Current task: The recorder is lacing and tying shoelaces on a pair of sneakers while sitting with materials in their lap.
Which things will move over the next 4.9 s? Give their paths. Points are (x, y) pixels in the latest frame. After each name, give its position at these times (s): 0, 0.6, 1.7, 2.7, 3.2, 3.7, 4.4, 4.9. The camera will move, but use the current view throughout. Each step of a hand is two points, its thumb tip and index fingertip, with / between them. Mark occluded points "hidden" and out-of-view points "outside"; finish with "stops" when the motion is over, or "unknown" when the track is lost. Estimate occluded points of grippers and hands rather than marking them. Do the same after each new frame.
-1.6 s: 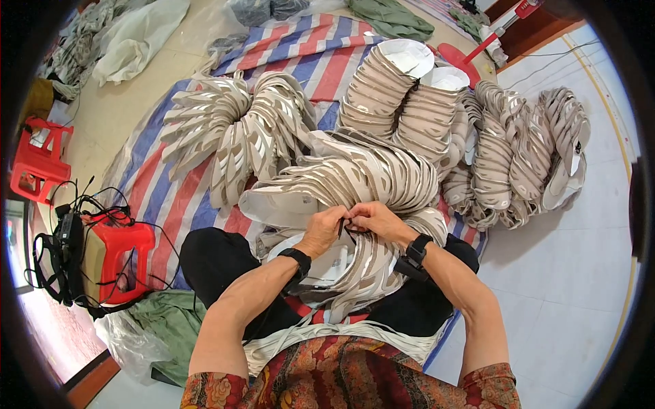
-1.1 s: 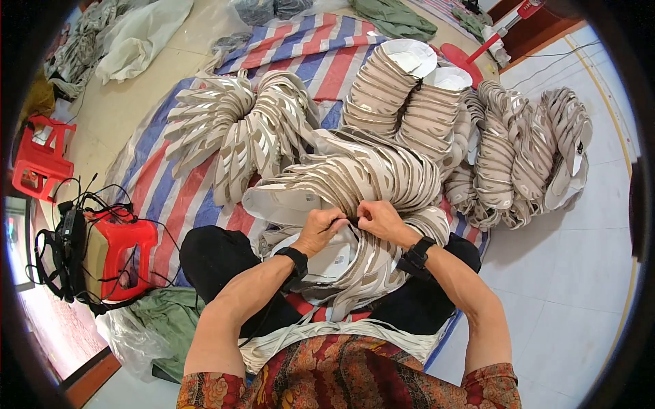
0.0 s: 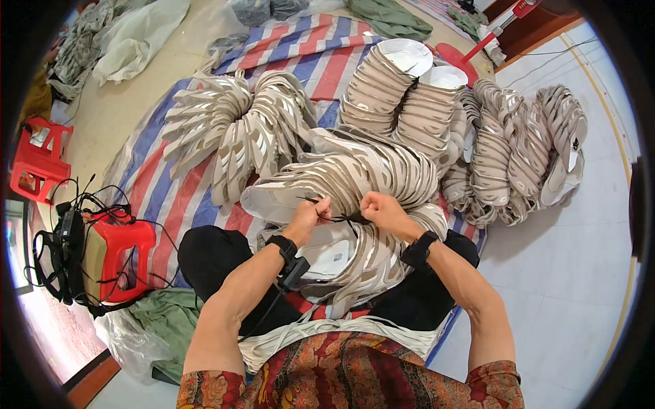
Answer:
stack of beige sneaker uppers: (368, 260) (368, 260) (385, 249) (386, 249) (381, 244) (381, 244) (393, 248) (393, 237)
left hand: (328, 196)/(325, 208) (318, 203)/(314, 208) (359, 285)/(334, 256) (355, 263)/(334, 228) (358, 264)/(340, 244) (355, 270)/(338, 242) (359, 272)/(346, 240) (328, 243)/(330, 226)
right hand: (364, 214)/(364, 212) (362, 214)/(360, 208) (434, 236)/(418, 228) (370, 293)/(370, 287) (367, 288)/(366, 285) (435, 224)/(428, 229) (440, 205)/(423, 208) (443, 195)/(421, 190)

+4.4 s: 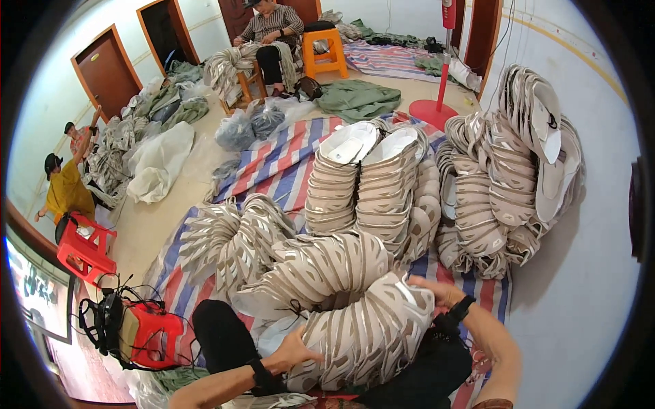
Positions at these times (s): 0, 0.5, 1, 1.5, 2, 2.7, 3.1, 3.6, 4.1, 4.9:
stack of beige sneaker uppers: (358, 332) (337, 321) (342, 323) (349, 341) (319, 348) (319, 343) (322, 345) (319, 345) (319, 343) (346, 345)
left hand: (322, 356)/(314, 329) (293, 332)/(296, 318) (343, 245)/(353, 249) (337, 288)/(352, 271) (304, 330)/(302, 291) (333, 309)/(326, 284) (322, 324)/(325, 314) (309, 274)/(307, 292) (307, 296)/(301, 303) (344, 307)/(345, 288)
right hand: (407, 280)/(395, 287) (346, 279)/(356, 275) (361, 287)/(361, 278) (369, 270)/(358, 280) (342, 300)/(341, 297) (363, 339)/(344, 312) (375, 333)/(370, 321) (308, 324)/(306, 307) (299, 332)/(300, 322) (376, 296)/(373, 290)

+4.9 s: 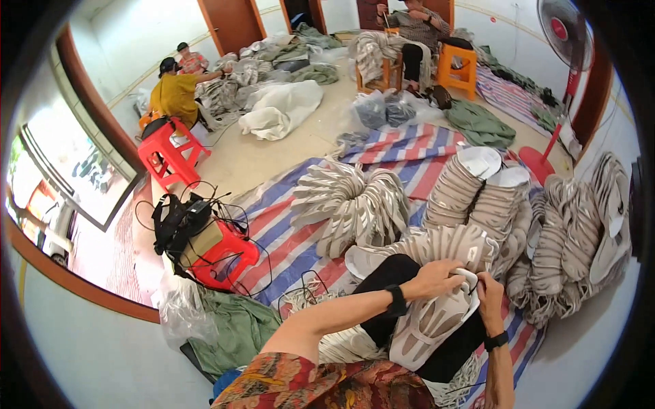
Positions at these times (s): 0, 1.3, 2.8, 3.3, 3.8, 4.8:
stack of beige sneaker uppers: (435, 317) (439, 313) (435, 303) stops
flat white shoelace: hidden hidden (435, 380) (476, 400) (498, 385) (467, 363)
left hand: (460, 279)/(460, 267) (459, 268)/(458, 254) (402, 336)/(401, 342) (425, 387)/(437, 385) (490, 381)/(481, 385) (430, 370)/(422, 370)
right hand: (478, 281)/(477, 275) (411, 390)/(410, 380) (455, 383)/(458, 390) (545, 394)/(539, 401) (540, 352)/(541, 342) (522, 338)/(528, 333)

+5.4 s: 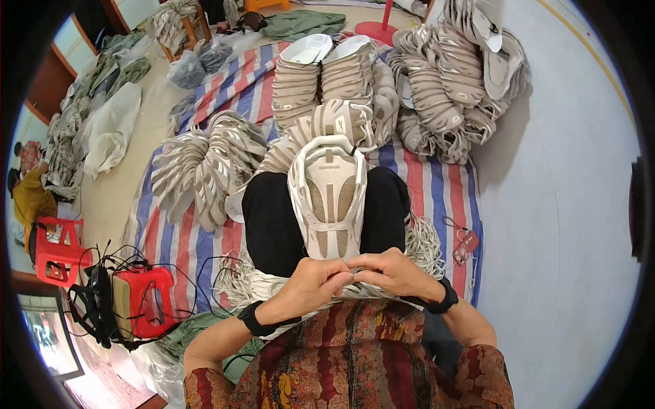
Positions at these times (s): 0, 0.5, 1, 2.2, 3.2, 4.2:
stack of beige sneaker uppers: (330, 199) (331, 206) (330, 207) (342, 206) (341, 212) (331, 208)
flat white shoelace: (353, 272) (368, 173) hidden (370, 173) (381, 151) (356, 234)
left hand: (350, 275)/(348, 279) (308, 152)/(300, 146) (295, 176)/(298, 171) (344, 187)/(337, 153) (345, 192)/(331, 154) (309, 215)/(294, 210)
right hand: (357, 276)/(350, 267) (380, 167)/(372, 169) (323, 165)/(326, 162) (362, 132)/(360, 140) (389, 147)/(386, 151) (345, 230)/(348, 227)

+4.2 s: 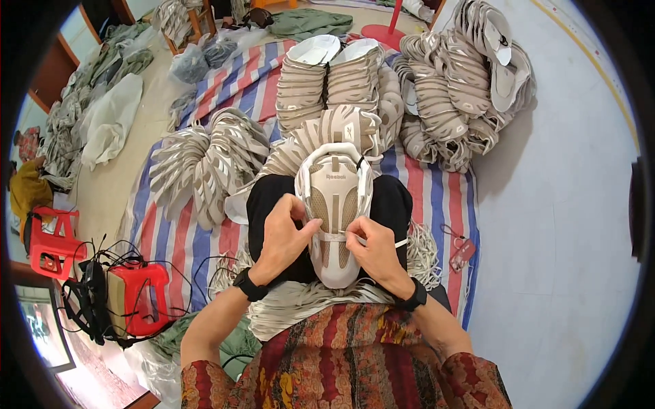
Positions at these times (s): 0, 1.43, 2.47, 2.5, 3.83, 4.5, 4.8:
flat white shoelace: (360, 240) (351, 215) (352, 213) (339, 207) (330, 223) (344, 241) (319, 194)
left hand: (314, 219)/(299, 214) (326, 218)/(319, 220) (299, 222)/(295, 220) (281, 216)/(276, 217) (116, 255)/(114, 264) (37, 306)/(37, 301) unknown
right hand: (350, 235)/(353, 233) (355, 226)/(356, 226) (364, 225)/(368, 226) (368, 225)/(372, 226) (519, 255)/(518, 261) (608, 307)/(608, 308) (606, 316)/(607, 315)

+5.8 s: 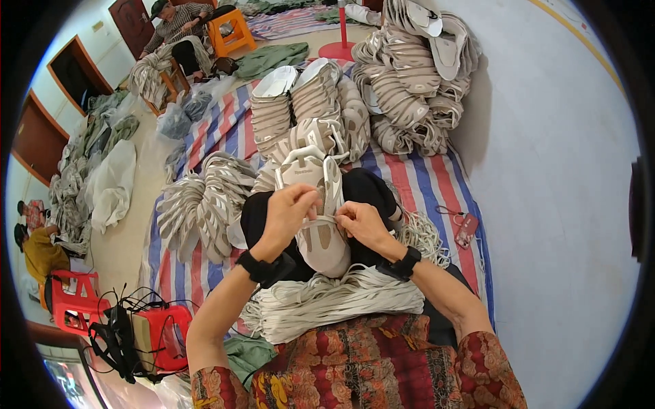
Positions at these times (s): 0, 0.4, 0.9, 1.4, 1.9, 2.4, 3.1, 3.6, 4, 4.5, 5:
flat white shoelace: (320, 220) (324, 223) (323, 225) (305, 235) (310, 231) (312, 231) (314, 231) (308, 236) (305, 244) (299, 246) (305, 250)
left hand: (313, 194)/(318, 197) (324, 205)/(322, 206) (321, 209)/(324, 209) (293, 224)/(297, 226) (298, 226)/(301, 229) (305, 232)/(303, 234) (310, 234)/(306, 230) (304, 232)/(299, 209) (302, 242)/(292, 226) (300, 234)/(288, 226) (308, 240)/(295, 233)
right hand: (340, 219)/(337, 220) (341, 223)/(338, 223) (337, 221)/(340, 222) (302, 209)/(298, 199) (301, 210)/(310, 208) (315, 220)/(309, 214) (313, 227)/(307, 221) (311, 213)/(310, 211) (308, 226)/(305, 224) (309, 228)/(306, 226) (317, 234)/(314, 229)

